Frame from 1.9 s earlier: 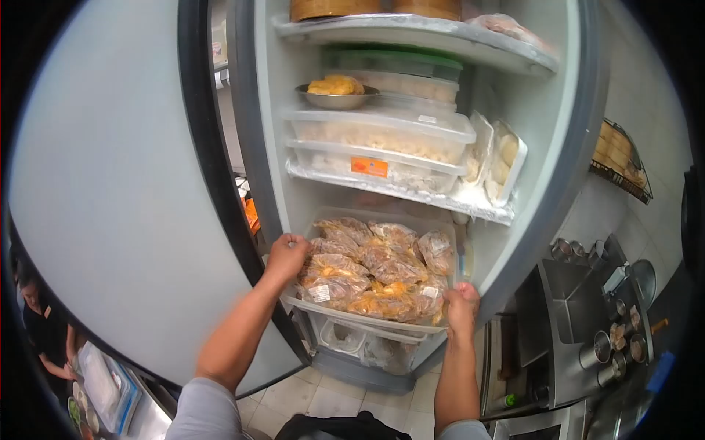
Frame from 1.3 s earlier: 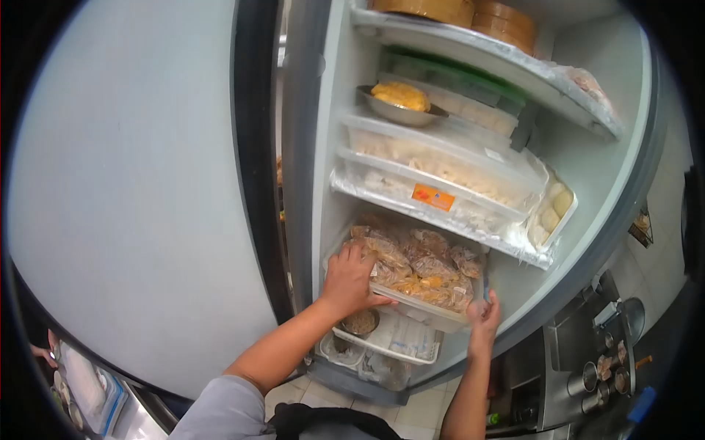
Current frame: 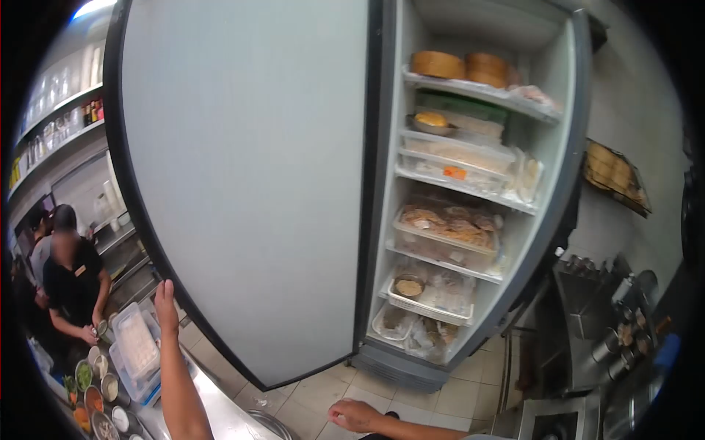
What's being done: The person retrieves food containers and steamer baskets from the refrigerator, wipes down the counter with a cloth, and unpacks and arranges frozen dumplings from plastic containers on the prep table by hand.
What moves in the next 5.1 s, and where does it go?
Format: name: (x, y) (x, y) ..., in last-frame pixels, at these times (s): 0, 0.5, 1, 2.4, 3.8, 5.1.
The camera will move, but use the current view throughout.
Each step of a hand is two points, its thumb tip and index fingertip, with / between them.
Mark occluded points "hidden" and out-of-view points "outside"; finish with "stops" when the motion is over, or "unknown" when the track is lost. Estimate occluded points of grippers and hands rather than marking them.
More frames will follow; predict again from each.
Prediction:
grey refrigerator door: (242, 181) (255, 202) (467, 236) (422, 241) stops
left hand: (166, 280)/(166, 279) (228, 371)/(198, 363) (282, 425)/(279, 416) (258, 320)/(255, 322) (170, 262)/(169, 265) (190, 198)/(187, 194)
right hand: (331, 418)/(333, 414) outside/(325, 432) (410, 435)/(414, 421) (386, 368)/(393, 367) (207, 209)/(214, 207) (220, 210)/(224, 214)

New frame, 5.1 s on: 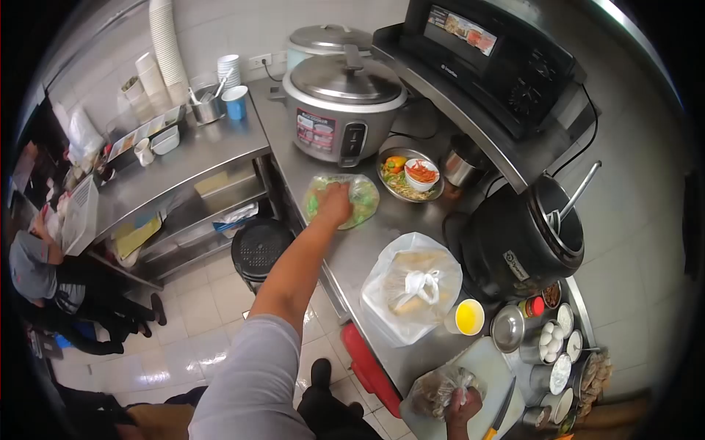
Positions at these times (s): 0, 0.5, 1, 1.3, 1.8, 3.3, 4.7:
clear bag of brownish food: (443, 393) (443, 401) outside outside hidden hidden hidden
clear bag of green vegetables: (343, 201) (322, 242) outside hidden hidden hidden hidden
left hand: (353, 197)/(348, 180) (325, 210)/(317, 209) outside unknown
right hand: (457, 386)/(458, 392) (460, 383)/(460, 392) (451, 408)/(462, 393) outside unknown

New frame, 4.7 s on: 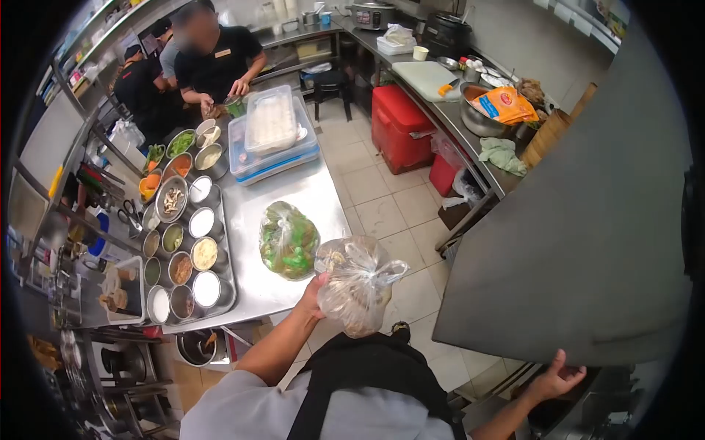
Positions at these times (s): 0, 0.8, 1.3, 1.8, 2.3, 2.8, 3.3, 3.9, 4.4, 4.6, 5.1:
grey refrigerator door: (578, 231) (537, 86) (612, 107) (612, 107) (612, 107) (612, 107) (612, 107) (612, 107) (612, 107) (612, 107) (536, 91)
clear bag of brownish food: (355, 283) (312, 283) (454, 331) (580, 295) (633, 210) hidden hidden hidden hidden hidden hidden
left hand: (321, 270)/(350, 262) (284, 272)/(310, 262) (432, 337)/(443, 316) (571, 308)/(562, 280) (634, 193)/(634, 199) (640, 167)/(642, 175) (641, 172)/(637, 174) (618, 176)/(612, 169) (625, 181)/(620, 172) (617, 205)/(625, 194) (459, 264)/(456, 240)
right hand: (562, 350)/(579, 353) (356, 331)/(386, 302) (454, 361)/(464, 333) (580, 318)/(593, 302) (579, 332)/(590, 328) (563, 346)/(566, 352) (548, 338)/(553, 344) (547, 337)/(553, 342) (543, 341)/(549, 344) (555, 322)/(559, 321) (496, 298)/(497, 285)

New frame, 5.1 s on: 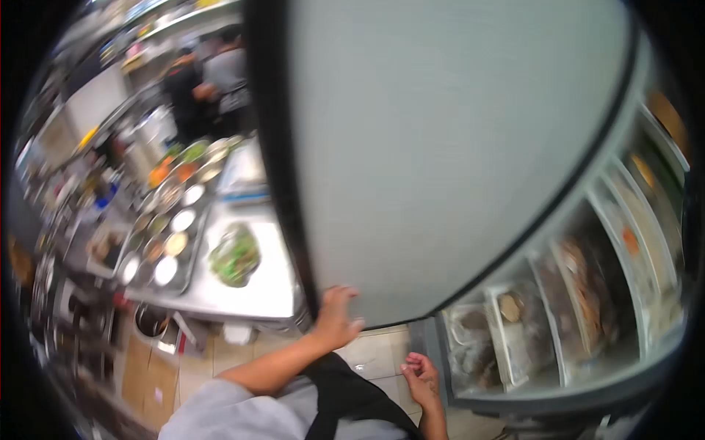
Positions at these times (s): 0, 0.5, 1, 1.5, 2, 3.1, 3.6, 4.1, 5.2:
grey refrigerator door: (441, 148) (406, 107) (406, 107) (406, 107) (459, 101) (475, 97) (454, 114) (459, 134) (461, 140)
clear bag of green vegetables: (235, 255) (231, 252) (247, 259) (297, 290) (476, 359) hidden hidden hidden hidden
left hand: (356, 316)/(353, 290) (242, 246)/(226, 230) (239, 243)/(231, 236) (281, 265)/(276, 265) (376, 255)/(379, 241) (347, 204)/(341, 200) (348, 208)/(341, 208) (353, 210)/(349, 206) (281, 221)/(294, 226)
right hand: (399, 364)/(408, 353) (301, 304)/(312, 292) (247, 297)/(263, 290) (271, 304)/(313, 295) (493, 388)/(501, 361) (641, 279)/(638, 268) (635, 279)/(631, 273) (626, 260)/(627, 266) (378, 360)/(378, 352)

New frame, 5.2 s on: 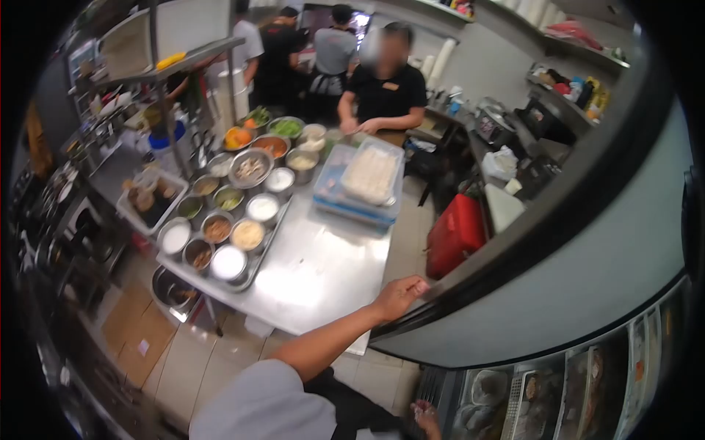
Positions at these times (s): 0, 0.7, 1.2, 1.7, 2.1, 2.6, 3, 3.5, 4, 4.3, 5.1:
grey refrigerator door: (589, 269) (583, 413) (530, 344) stops
light green cloth: hidden (527, 311) (527, 311) (541, 304) (580, 312) (436, 344) (380, 257) (304, 259) (262, 351) (298, 301) (364, 340)
left hand: (423, 283)/(425, 287) (389, 384)/(382, 381) (510, 329)/(508, 324) (547, 299)/(547, 295) (586, 303)/(586, 298) (449, 345)/(449, 324) (316, 330)/(317, 318) (254, 375)/(249, 368) (282, 400)/(276, 393) (279, 382)/(273, 374) (360, 336)/(366, 299)
right hand: (417, 407)/(419, 400) outside outside (479, 378)/(477, 378) (531, 337)/(521, 325) (460, 334)/(443, 327) (373, 261)/(381, 252) (299, 262)/(293, 255) (278, 346)/(270, 339) (310, 300)/(308, 284) (379, 324)/(379, 312)

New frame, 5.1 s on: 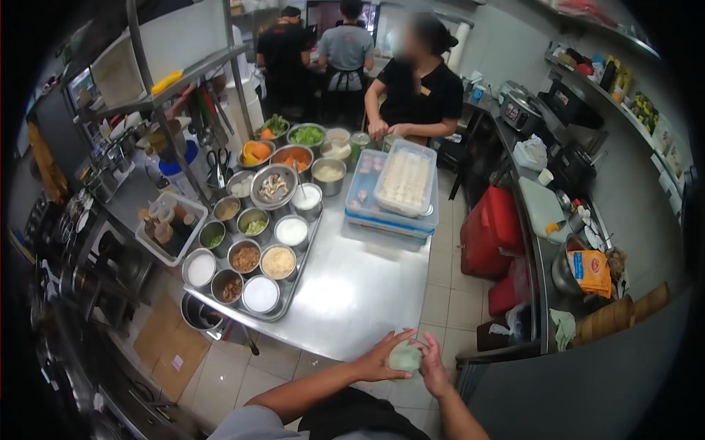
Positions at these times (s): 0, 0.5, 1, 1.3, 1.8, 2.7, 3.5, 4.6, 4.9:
grey refrigerator door: (578, 385) (578, 385) hidden hidden (664, 308) (643, 240) (649, 203) hidden hidden
light green cloth: (405, 356) (382, 335) (354, 307) (354, 307) (354, 307) hidden hidden hidden hidden

